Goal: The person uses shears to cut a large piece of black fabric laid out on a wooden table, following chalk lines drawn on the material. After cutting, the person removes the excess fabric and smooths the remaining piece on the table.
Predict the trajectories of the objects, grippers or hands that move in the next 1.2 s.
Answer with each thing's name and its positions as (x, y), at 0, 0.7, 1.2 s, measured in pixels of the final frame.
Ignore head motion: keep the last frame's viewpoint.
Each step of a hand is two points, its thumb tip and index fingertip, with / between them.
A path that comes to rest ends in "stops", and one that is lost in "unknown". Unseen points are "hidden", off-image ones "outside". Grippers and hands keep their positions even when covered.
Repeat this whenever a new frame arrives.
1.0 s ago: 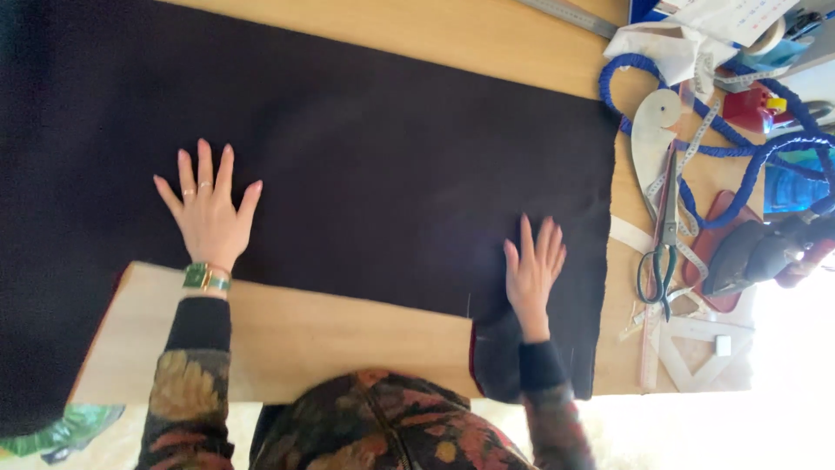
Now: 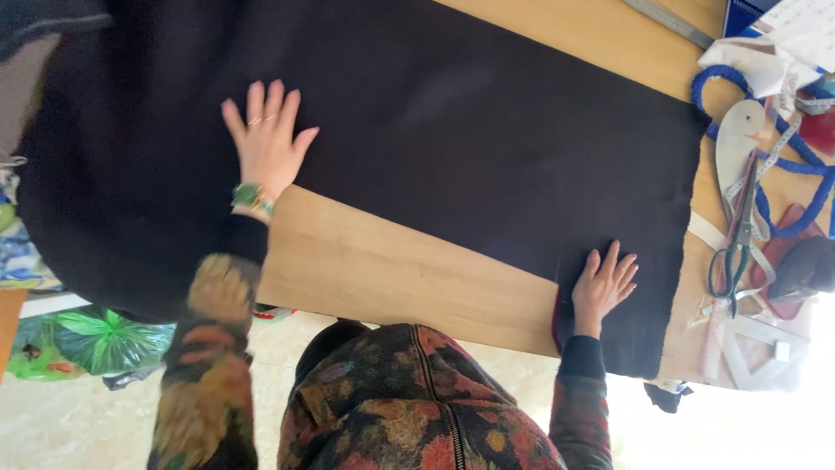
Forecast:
left hand: (315, 127)/(294, 93) (217, 14)/outside unknown
right hand: (597, 253)/(618, 242) (595, 256)/(617, 244) (600, 279)/(624, 271)

